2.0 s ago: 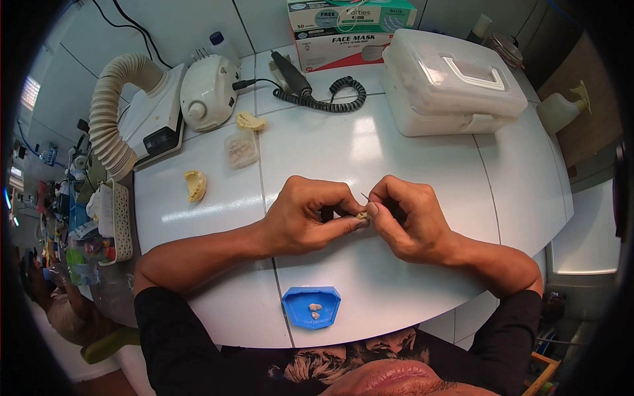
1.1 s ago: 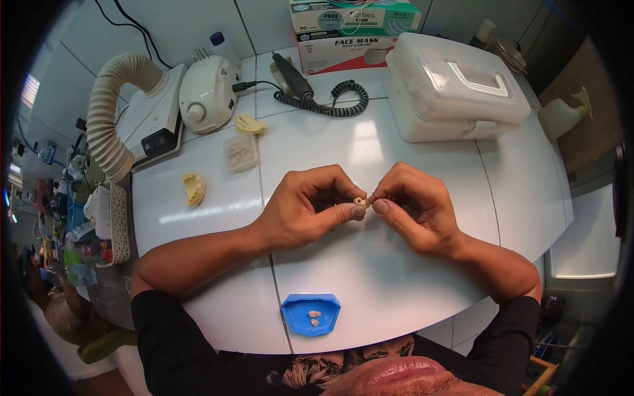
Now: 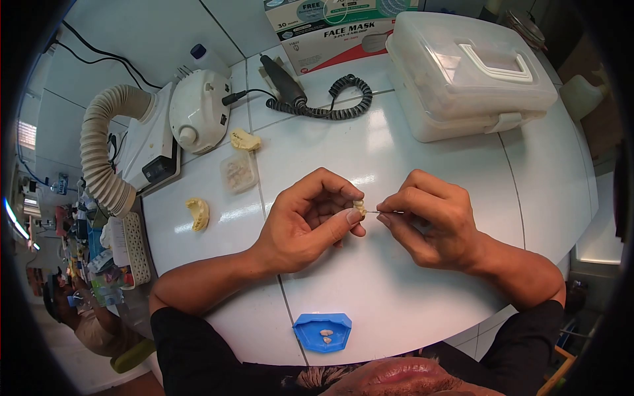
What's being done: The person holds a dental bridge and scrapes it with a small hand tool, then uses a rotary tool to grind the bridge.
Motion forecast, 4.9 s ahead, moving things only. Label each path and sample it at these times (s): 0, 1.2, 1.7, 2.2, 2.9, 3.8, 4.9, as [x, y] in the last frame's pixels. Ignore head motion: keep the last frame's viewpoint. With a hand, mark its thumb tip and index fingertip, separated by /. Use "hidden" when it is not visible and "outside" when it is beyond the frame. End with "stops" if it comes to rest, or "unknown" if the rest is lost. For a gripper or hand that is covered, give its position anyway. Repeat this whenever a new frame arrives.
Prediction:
small ivory dental bridge: [360, 208] [364, 215] [364, 218] [365, 219] [365, 222] stops
thin metal scraping tool: [376, 212] [377, 217] [379, 220] [378, 220] [380, 223] stops
left hand: [353, 217]/[355, 197] [357, 227]/[363, 206] [358, 227]/[362, 208] [358, 229]/[362, 211] [358, 232]/[360, 213] stops
right hand: [390, 218]/[388, 210] [391, 224]/[389, 218] [392, 226]/[391, 222] [393, 227]/[392, 224] [395, 230]/[395, 228] stops

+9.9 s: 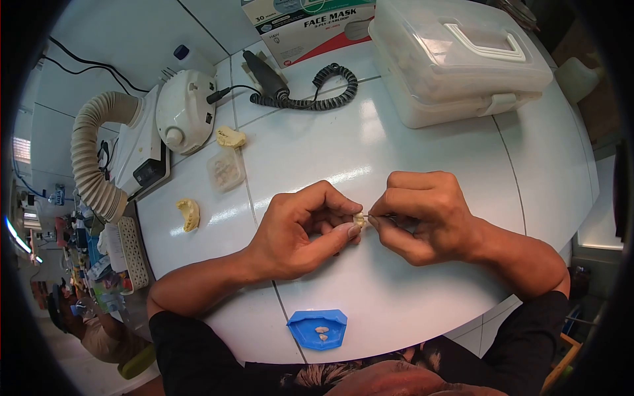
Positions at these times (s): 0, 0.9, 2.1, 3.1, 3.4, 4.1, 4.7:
small ivory dental bridge: [360, 220] [355, 215] [354, 215] [347, 209] stops
thin metal scraping tool: [371, 216] [369, 217] [383, 209] [368, 207] [369, 208] [365, 212] [365, 207]
left hand: [350, 229]/[352, 211] [348, 224]/[349, 211] [348, 225]/[344, 209] [345, 221]/[335, 205] [347, 220]/[342, 205] [347, 218]/[348, 204] [345, 215]/[345, 198]
right hand: [387, 219]/[389, 217] [389, 221]/[390, 221] [395, 213]/[397, 211] [379, 212]/[379, 209] [379, 213]/[380, 210] [379, 217]/[377, 213] [377, 210]/[376, 202]

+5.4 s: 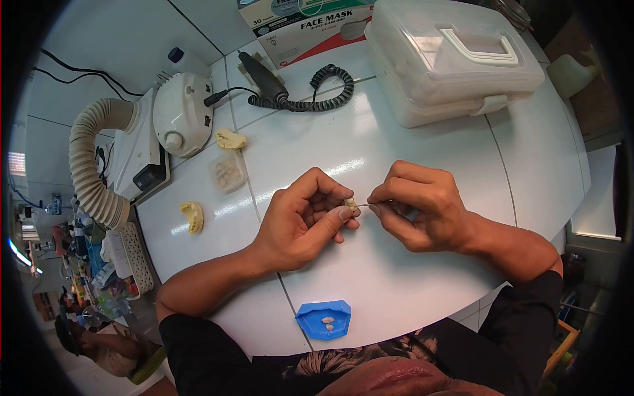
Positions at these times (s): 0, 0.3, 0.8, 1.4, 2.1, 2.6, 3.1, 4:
left hand: [346, 213]/[346, 198] [346, 212]/[348, 199] [344, 210]/[350, 198] [343, 211]/[351, 200] [344, 212]/[351, 201] [341, 206]/[349, 193] [342, 215]/[335, 205] [348, 214]/[347, 201]

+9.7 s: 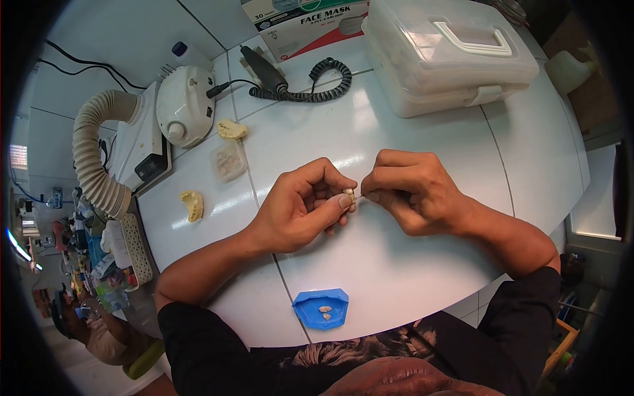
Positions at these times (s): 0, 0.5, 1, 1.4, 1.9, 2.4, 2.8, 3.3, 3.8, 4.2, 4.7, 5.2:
small ivory dental bridge: [350, 196] [342, 180] [342, 181] [343, 182] [345, 184] [348, 189] [350, 191] [347, 186] [347, 190] [347, 187] [349, 191] [353, 200]
thin metal scraping tool: [362, 196] [364, 181] [362, 181] [361, 180] [362, 187] [367, 188] [368, 190] [365, 185] [364, 184] [361, 186] [362, 189] [360, 196]
left hand: [346, 199]/[351, 192] [339, 183]/[342, 174] [341, 185]/[343, 176] [342, 187]/[345, 179] [343, 190]/[347, 178] [345, 196]/[350, 185] [345, 195]/[348, 186] [343, 193]/[346, 183] [343, 202]/[343, 181] [346, 202]/[351, 177] [347, 207]/[351, 182] [350, 212]/[350, 191]

